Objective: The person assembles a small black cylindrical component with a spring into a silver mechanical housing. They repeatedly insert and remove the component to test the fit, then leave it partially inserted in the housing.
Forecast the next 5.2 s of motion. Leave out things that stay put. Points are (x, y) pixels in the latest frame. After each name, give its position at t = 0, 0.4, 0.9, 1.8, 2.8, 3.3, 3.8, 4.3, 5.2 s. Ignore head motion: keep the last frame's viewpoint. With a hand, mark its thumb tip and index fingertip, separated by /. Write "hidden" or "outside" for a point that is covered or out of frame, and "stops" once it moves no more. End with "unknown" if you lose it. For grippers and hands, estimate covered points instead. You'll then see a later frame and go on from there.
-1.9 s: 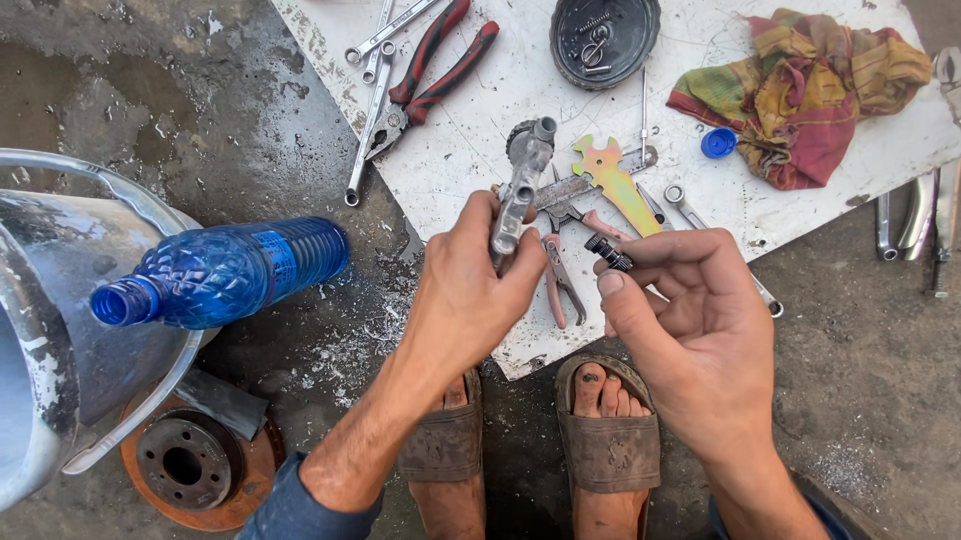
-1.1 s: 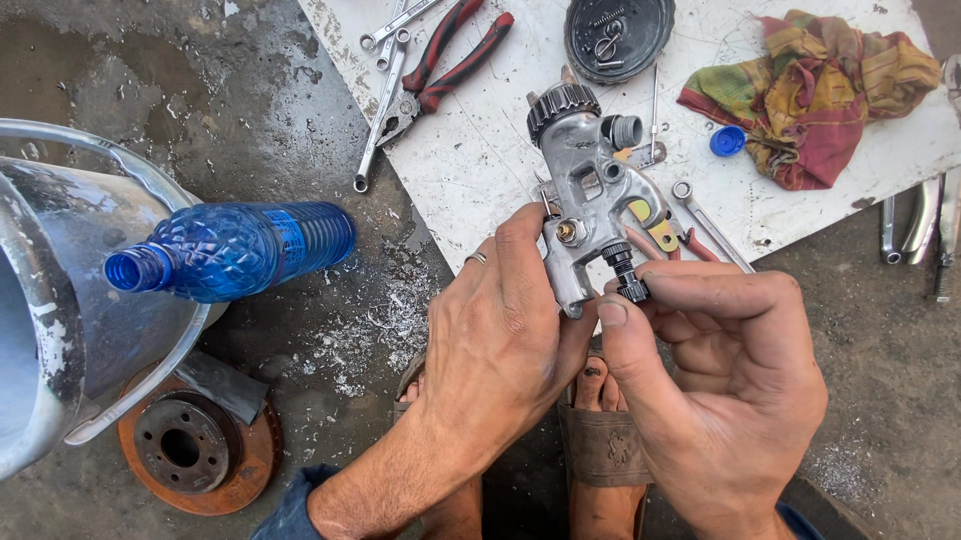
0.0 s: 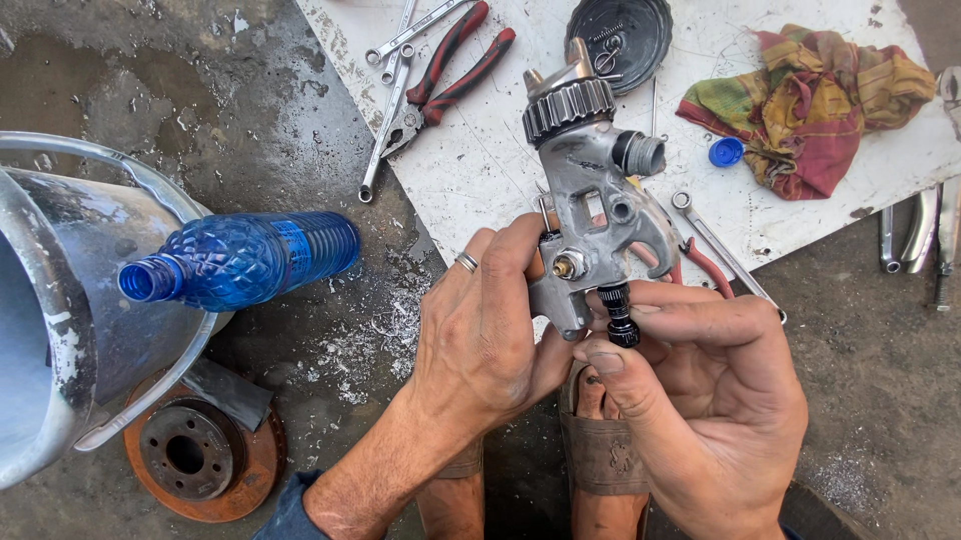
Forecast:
silver metal spray gun body: (586, 222) (602, 219) (544, 283) (530, 281) (547, 299) (556, 302) (552, 299) (545, 295) (536, 269)
small black cylindrical knob with spring: (619, 316) (666, 296) (635, 297) (607, 311) (631, 338) (624, 336) (622, 332) (622, 329) (599, 283)
left hand: (587, 303)/(528, 214) (602, 346)/(568, 234) (590, 335)/(598, 288) (590, 315)/(592, 288) (612, 352)/(614, 318) (604, 349)/(596, 342) (605, 347)/(599, 332) (599, 341)/(604, 297) (560, 299)/(598, 256)
right hand: (605, 361)/(657, 329) (659, 338)/(702, 302) (640, 331)/(672, 297) (637, 320)/(626, 334) (681, 354)/(643, 371) (649, 355)/(630, 345) (647, 360)/(636, 324) (634, 359)/(649, 317) (708, 320)/(616, 332)

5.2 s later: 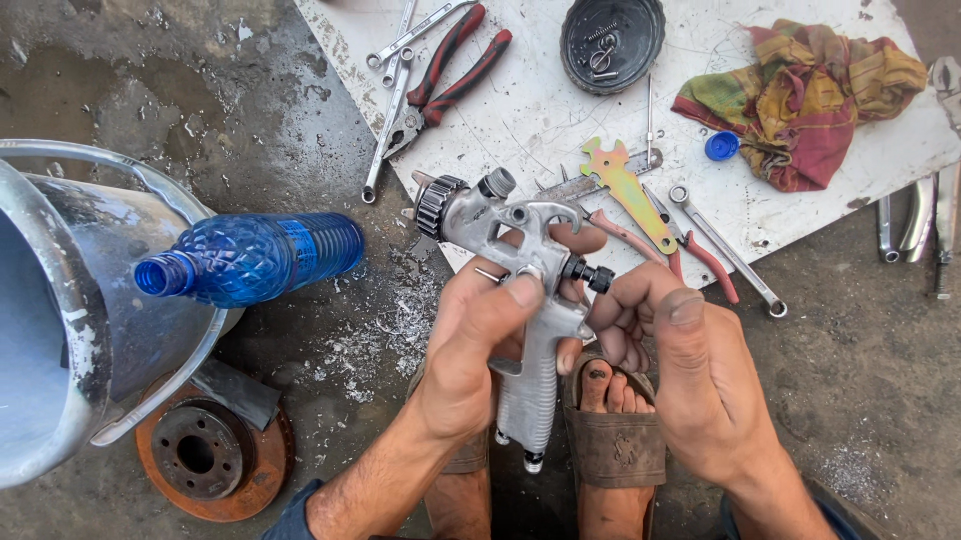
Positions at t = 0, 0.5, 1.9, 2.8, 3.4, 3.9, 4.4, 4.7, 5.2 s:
silver metal spray gun body: (529, 262) (535, 259) (538, 281) (539, 285) (542, 288) (542, 299) (538, 296) (556, 290) (560, 288)
small black cylindrical knob with spring: (589, 274) (590, 262) (604, 300) (612, 306) (608, 312) (612, 314) (614, 314) stops
left hand: (550, 290)/(589, 249) (493, 265)/(533, 255) (586, 313)/(589, 270) (601, 311)/(598, 286) (588, 321)/(582, 276) (602, 329)/(603, 297) (601, 326)/(597, 304) (594, 336)/(594, 273) (596, 335)/(598, 274)
right hand: (692, 307)/(609, 324) (646, 293)/(595, 323) (622, 319)/(609, 305) (631, 326)/(625, 312) (628, 336)/(622, 318) (632, 336)/(624, 313) (634, 339)/(625, 314) (643, 331)/(635, 320) (660, 318)/(633, 325)

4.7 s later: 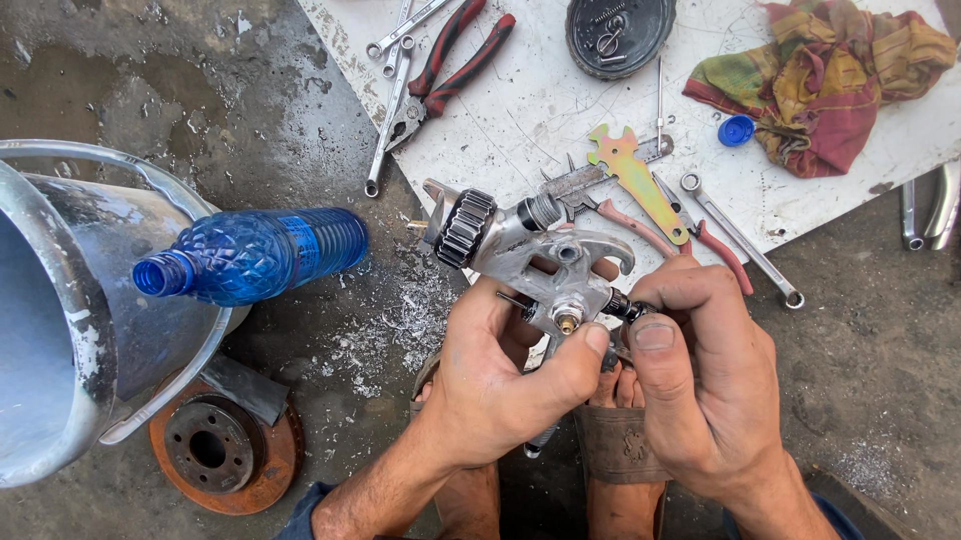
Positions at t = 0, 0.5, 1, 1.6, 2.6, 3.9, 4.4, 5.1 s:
silver metal spray gun body: (559, 283) (563, 282) (558, 283) (559, 284) (553, 284) (554, 289) (553, 295) (557, 305)
small black cylindrical knob with spring: (625, 307) (626, 306) (620, 305) (618, 307) (617, 308) (624, 319) (622, 323) (626, 330)
left hand: (599, 332)/(598, 266) (600, 331)/(603, 266) (595, 328)/(595, 268) (595, 332)/(588, 283) (601, 321)/(593, 299) (604, 332)/(599, 287) (614, 342)/(610, 289) (613, 340)/(605, 316)
right hand: (650, 326)/(642, 314) (668, 312)/(640, 319) (657, 304)/(632, 337) (658, 295)/(582, 303) (649, 311)/(599, 307) (645, 346)/(623, 328) (654, 346)/(619, 340) (661, 347)/(627, 377)

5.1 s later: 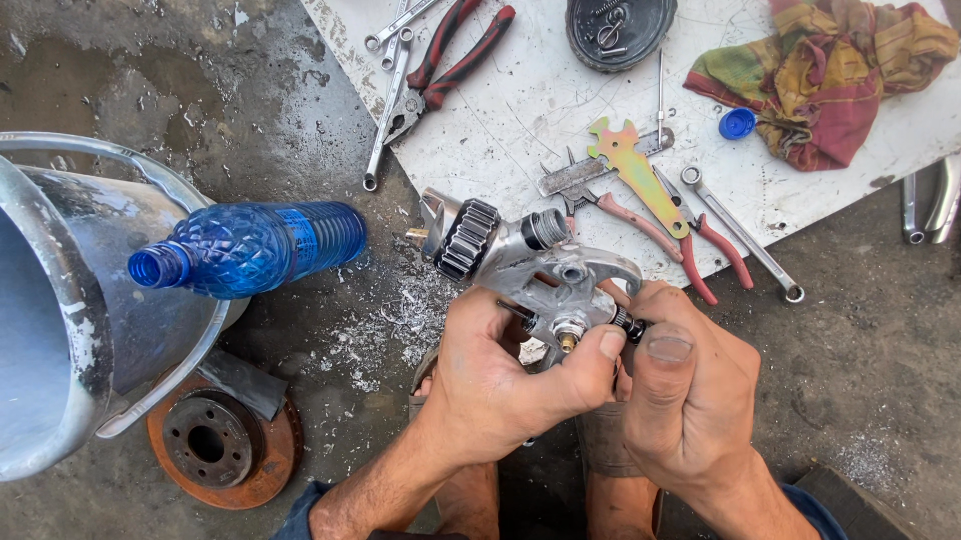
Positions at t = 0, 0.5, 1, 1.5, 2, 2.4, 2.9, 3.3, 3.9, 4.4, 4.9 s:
silver metal spray gun body: (559, 299) (557, 297) (562, 306) (559, 305) (554, 289) (564, 295) (564, 297) (552, 292) (572, 295) (554, 222) (538, 230)
small black cylindrical knob with spring: (628, 324) (634, 329) (641, 339) (626, 332) (627, 318) (633, 320) (634, 321) (627, 320) (592, 329) (598, 256) (598, 259)
left hand: (615, 334)/(606, 310) (617, 339)/(615, 293) (611, 344)/(614, 324) (609, 342)/(593, 338) (604, 323)/(591, 301) (624, 330)/(624, 321) (623, 330)/(614, 319) (617, 327)/(600, 347) (570, 348)/(584, 319) (560, 267)/(580, 204) (561, 273)/(556, 219)
right hand: (664, 340)/(628, 371) (689, 315)/(657, 324) (659, 366)/(646, 343) (653, 335)/(621, 356) (685, 314)/(594, 289) (667, 331)/(634, 339) (665, 335)/(634, 335) (658, 330)/(618, 301) (600, 356)/(605, 392) (591, 277)/(588, 267) (628, 269)/(597, 266)

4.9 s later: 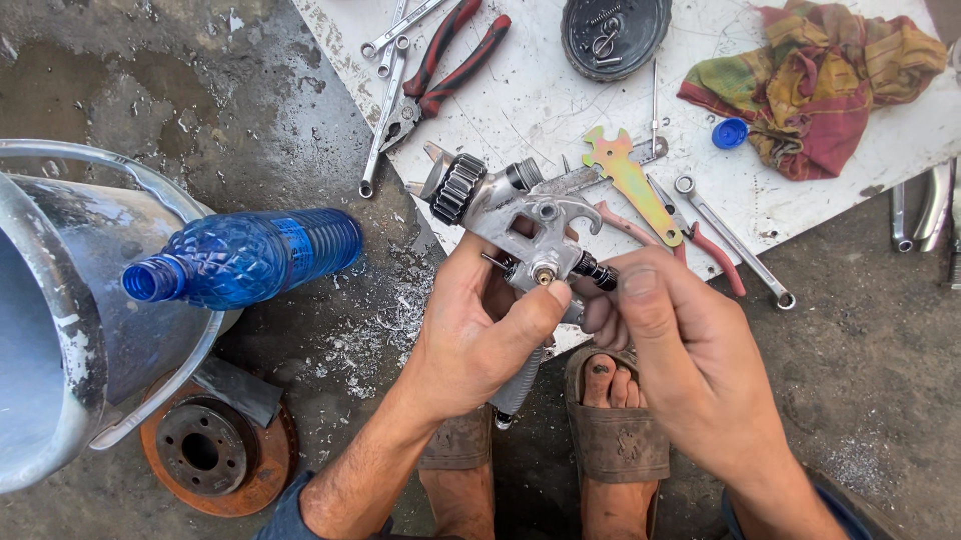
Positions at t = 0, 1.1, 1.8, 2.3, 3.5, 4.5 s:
silver metal spray gun body: (538, 243) (531, 256) (538, 274) (534, 271) (523, 267) (520, 266)
small black cylindrical knob with spring: (596, 272) (605, 290) (607, 302) (605, 300) (604, 300) (595, 299)
left hand: (561, 286)/(555, 231) (588, 303)/(574, 251) (597, 326)/(586, 258) (592, 317)/(582, 260) (580, 312)/(564, 254) (576, 311)/(562, 253)
right hand: (627, 283)/(595, 277) (623, 317)/(610, 295) (635, 325)/(609, 289) (631, 324)/(606, 316) (627, 339)/(637, 288) (644, 320)/(598, 299)

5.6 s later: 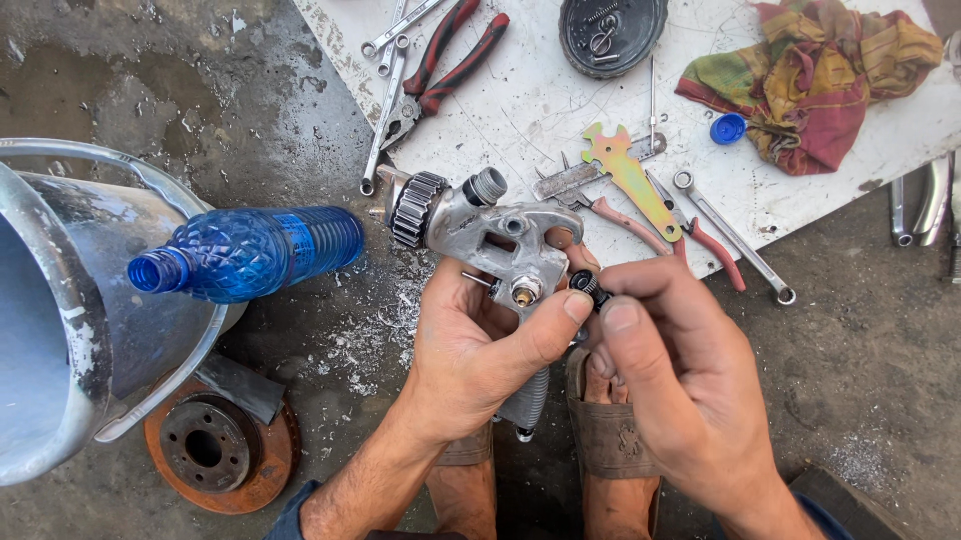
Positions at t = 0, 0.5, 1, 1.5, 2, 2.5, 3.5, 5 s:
silver metal spray gun body: (518, 256) (515, 256) (510, 252) (526, 280) (518, 268) (524, 265) (526, 269) (536, 289)
small black cylindrical knob with spring: (590, 288) (598, 292) (599, 290) (605, 305) (615, 302) (618, 312) (623, 326) (613, 310)
left hand: (575, 300)/(559, 245) (577, 302)/(557, 246) (577, 298)/(554, 240) (607, 326)/(595, 284) (586, 316)/(568, 259) (580, 313)/(568, 259) (582, 304)/(571, 259) (614, 331)/(609, 291)
right hand: (624, 303)/(583, 308) (664, 290)/(594, 295) (607, 332)/(647, 280) (637, 333)/(609, 294) (624, 343)/(658, 299) (631, 346)/(676, 322) (620, 344)/(648, 353) (648, 339)/(614, 298)

